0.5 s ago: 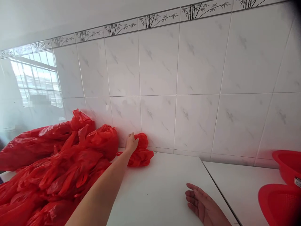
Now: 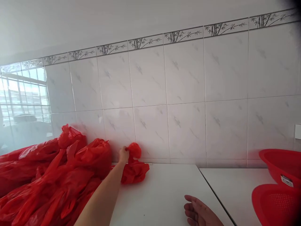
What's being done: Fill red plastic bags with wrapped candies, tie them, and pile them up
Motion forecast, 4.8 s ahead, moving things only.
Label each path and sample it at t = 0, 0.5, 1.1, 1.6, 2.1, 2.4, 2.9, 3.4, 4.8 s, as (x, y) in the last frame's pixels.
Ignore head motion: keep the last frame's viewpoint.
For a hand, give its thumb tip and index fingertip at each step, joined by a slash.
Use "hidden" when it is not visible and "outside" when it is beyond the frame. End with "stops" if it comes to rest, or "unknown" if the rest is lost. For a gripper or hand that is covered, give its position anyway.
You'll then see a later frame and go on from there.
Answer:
red plastic bag: (134, 151) (148, 147) (175, 208) (164, 205) (178, 207) (167, 195) (182, 193) (175, 223) (176, 225)
left hand: (131, 145)/(129, 142) (140, 145)/(141, 146) (154, 184)/(154, 190) (142, 181)/(144, 180) (152, 185)/(151, 186) (177, 206)/(171, 198) (159, 191)/(157, 186) (165, 194)/(163, 198) (163, 225)/(165, 222)

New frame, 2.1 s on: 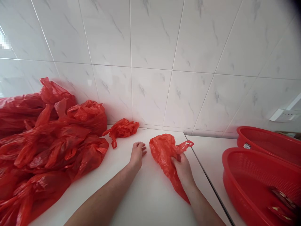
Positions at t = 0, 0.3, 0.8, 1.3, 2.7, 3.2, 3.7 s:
red plastic bag: (167, 157) (160, 149) (171, 149) (164, 165) (163, 167) (167, 168) (164, 171)
left hand: (146, 143)/(145, 143) (166, 156)/(161, 151) (151, 147)/(150, 143) (158, 148)/(155, 151) (152, 167)/(155, 165) (157, 168)/(165, 163) (153, 170)/(155, 163)
right hand: (171, 156)/(172, 150) (167, 160)/(164, 150) (187, 152)/(194, 147) (176, 159)/(173, 149) unknown

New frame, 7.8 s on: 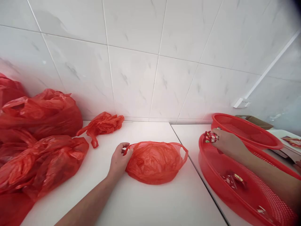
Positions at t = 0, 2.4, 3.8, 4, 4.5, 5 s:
red and white wrapped candy: hidden hidden hidden (184, 141) (146, 142) (146, 142)

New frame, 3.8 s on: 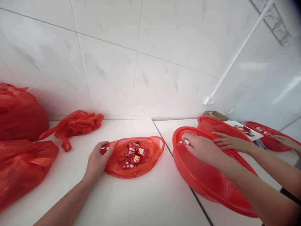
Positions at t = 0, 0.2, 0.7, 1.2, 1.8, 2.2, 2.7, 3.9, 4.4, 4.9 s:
red plastic bag: (134, 157) (135, 157) (133, 158) (133, 157) (136, 158) (136, 158) (135, 156) (132, 152) (132, 156) (131, 148)
red and white wrapped candy: hidden (163, 134) (128, 139) (128, 139) (131, 137) (131, 150) hidden hidden hidden hidden
left hand: (112, 146)/(109, 144) (111, 147)/(109, 144) (111, 148)/(110, 145) (112, 146)/(108, 141) (132, 139)/(131, 136) (128, 152)/(133, 141) (112, 148)/(103, 135) (125, 153)/(126, 141) (119, 139)/(120, 140) (110, 137)/(122, 135)

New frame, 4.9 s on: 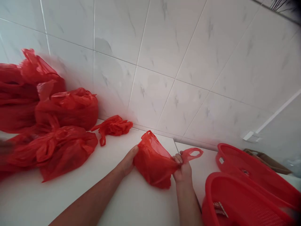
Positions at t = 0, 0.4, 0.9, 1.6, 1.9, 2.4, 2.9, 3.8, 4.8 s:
red plastic bag: (155, 163) (153, 174) (154, 176) (151, 181) (152, 183) (153, 184) (148, 182) (82, 170) (9, 167)
left hand: (142, 145)/(150, 146) (152, 155)/(151, 155) (160, 172)/(156, 148) (149, 158)/(149, 154) (153, 158)/(157, 156) (151, 164)/(155, 163) (134, 186)/(132, 194) (87, 180)/(95, 180) (175, 165)/(173, 163)
right hand: (185, 150)/(182, 155) (161, 159)/(158, 149) (160, 155)/(158, 157) (165, 158)/(159, 161) (159, 165)/(160, 155) (164, 163)/(160, 156) (175, 162)/(172, 159) (177, 162)/(177, 160) (176, 156)/(176, 163)

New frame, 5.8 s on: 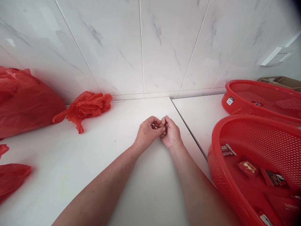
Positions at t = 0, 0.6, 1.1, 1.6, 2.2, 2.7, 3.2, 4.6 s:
red plastic bag: hidden hidden hidden hidden hidden (86, 105) (97, 106) (134, 119)
left hand: (164, 129)/(161, 127) (163, 130)/(163, 126) (162, 131)/(162, 126) (162, 131)/(162, 127) (164, 132)/(162, 126) (64, 95)/(64, 89) (104, 115)/(105, 114) (131, 114)/(128, 113)
right hand: (165, 116)/(165, 125) (166, 117)/(166, 125) (166, 117)/(166, 125) (166, 117)/(165, 125) (166, 117)/(167, 126) (151, 125)/(153, 127) (148, 124)/(148, 126) (156, 127)/(156, 124)

